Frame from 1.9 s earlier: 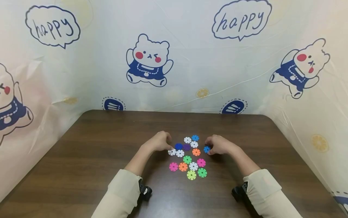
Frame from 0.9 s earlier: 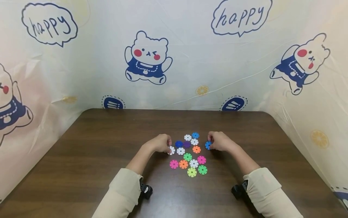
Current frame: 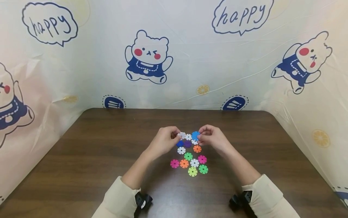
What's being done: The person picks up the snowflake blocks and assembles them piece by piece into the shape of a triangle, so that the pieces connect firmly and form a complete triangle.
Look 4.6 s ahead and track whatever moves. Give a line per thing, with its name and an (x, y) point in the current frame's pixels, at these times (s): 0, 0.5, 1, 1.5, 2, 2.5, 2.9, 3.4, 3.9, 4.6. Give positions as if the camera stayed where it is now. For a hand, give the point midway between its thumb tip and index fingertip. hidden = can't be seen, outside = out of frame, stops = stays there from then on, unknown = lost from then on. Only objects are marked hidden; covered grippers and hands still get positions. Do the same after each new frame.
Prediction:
light blue snowflake block: (196, 136) (193, 135) (190, 137) (188, 135) (183, 131) (182, 130) (183, 130) (182, 130) (182, 133) (183, 137)
orange snowflake block: (197, 149) (197, 149) (197, 149) (197, 149) (197, 149) (197, 149) (197, 150) (199, 151) (198, 137) (192, 133)
right hand: (194, 135) (191, 136) (188, 137) (191, 134) (191, 147) (192, 150) (192, 151) (194, 150) (195, 137) (190, 133)

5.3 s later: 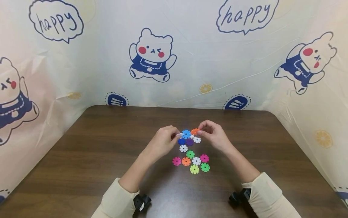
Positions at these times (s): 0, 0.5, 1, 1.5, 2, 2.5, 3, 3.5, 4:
pink snowflake block: (204, 158) (204, 158) (204, 158) (204, 158) (204, 158) (205, 159) (206, 160) (205, 149) (204, 133)
right hand: (193, 131) (192, 133) (191, 133) (193, 135) (195, 155) (198, 160) (200, 161) (200, 149) (200, 132)

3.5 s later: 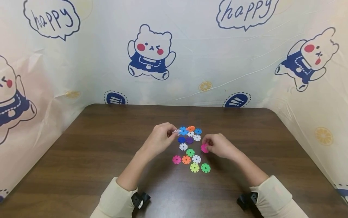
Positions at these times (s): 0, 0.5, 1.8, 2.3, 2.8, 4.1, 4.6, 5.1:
light blue snowflake block: (183, 131) (184, 132) (185, 135) (185, 134) (185, 134) (177, 135) stops
orange snowflake block: (191, 129) (192, 130) (193, 133) (192, 133) (192, 133) (185, 133) stops
pink snowflake block: (205, 148) (204, 131) (199, 132) (198, 132) (199, 132) (191, 132) stops
left hand: (173, 135) (174, 136) (175, 138) (174, 137) (174, 132) (181, 135) stops
right hand: (200, 147) (200, 130) (195, 132) (195, 131) (196, 131) (192, 147) (198, 167) (200, 168)

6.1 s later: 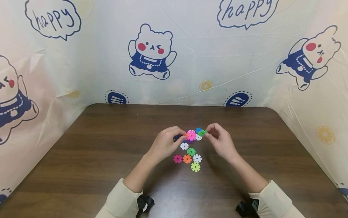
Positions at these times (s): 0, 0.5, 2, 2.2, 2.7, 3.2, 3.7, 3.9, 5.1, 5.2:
white snowflake block: hidden hidden hidden hidden hidden (176, 112) (181, 101) (184, 100) (174, 101) (173, 101)
light blue snowflake block: (177, 137) (177, 139) (178, 137) (177, 137) (178, 137) (183, 117) (185, 108) (186, 107) (176, 107) (175, 106)
orange snowflake block: (186, 136) (187, 137) (187, 137) (187, 137) (187, 135) (189, 120) (188, 115) (189, 114) (177, 113) (176, 112)
pink snowflake block: (191, 136) (192, 137) (192, 136) (192, 137) (192, 135) (195, 125) (192, 121) (191, 122) (178, 120) (178, 119)
green snowflake block: (202, 133) (201, 134) (200, 134) (200, 134) (200, 134) (200, 129) (194, 127) (193, 128) (180, 126) (179, 125)
left hand: (182, 139) (182, 140) (183, 137) (183, 138) (183, 137) (168, 118) (185, 128) (185, 128) (173, 124) (172, 124)
right hand: (201, 133) (200, 134) (198, 136) (197, 135) (196, 134) (197, 129) (192, 129) (190, 130) (194, 158) (194, 159)

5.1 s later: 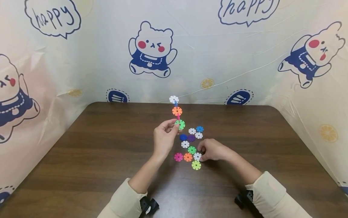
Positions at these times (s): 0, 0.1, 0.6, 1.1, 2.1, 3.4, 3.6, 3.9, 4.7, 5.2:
white snowflake block: (174, 100) (173, 99) (172, 99) (173, 100) (178, 103) (184, 107) (183, 107) stops
light blue snowflake block: (176, 105) (175, 105) (174, 104) (175, 105) (180, 109) (185, 113) (184, 112) stops
orange snowflake block: (177, 111) (177, 111) (175, 110) (176, 111) (180, 114) (186, 120) (185, 119) (183, 117) stops
pink snowflake block: (179, 118) (178, 117) (177, 116) (178, 118) (181, 121) (187, 127) (186, 125) (184, 124) stops
green snowflake block: (180, 125) (179, 124) (178, 124) (179, 124) (183, 127) (188, 134) (187, 132) (185, 131) stops
white snowflake block: (198, 157) (198, 157) (197, 158) (196, 159) (195, 133) (195, 132) (194, 131) stops
left hand: (174, 123) (173, 123) (172, 122) (173, 123) (176, 126) (181, 132) (180, 131) (178, 130) stops
right hand: (194, 156) (195, 158) (196, 159) (192, 160) (193, 134) (192, 134) (190, 133) (190, 133) (195, 135) (195, 136)

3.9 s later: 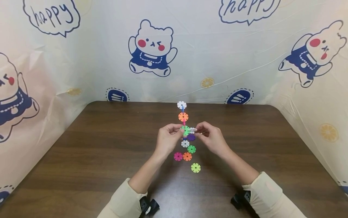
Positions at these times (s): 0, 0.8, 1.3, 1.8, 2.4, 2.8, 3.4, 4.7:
white snowflake block: (199, 135) (199, 135) (199, 135) (200, 135) (201, 130) (203, 123) (200, 126) (195, 129)
right hand: (190, 133) (195, 135) (195, 136) (195, 135) (197, 129) (200, 122) (197, 125) (194, 124)

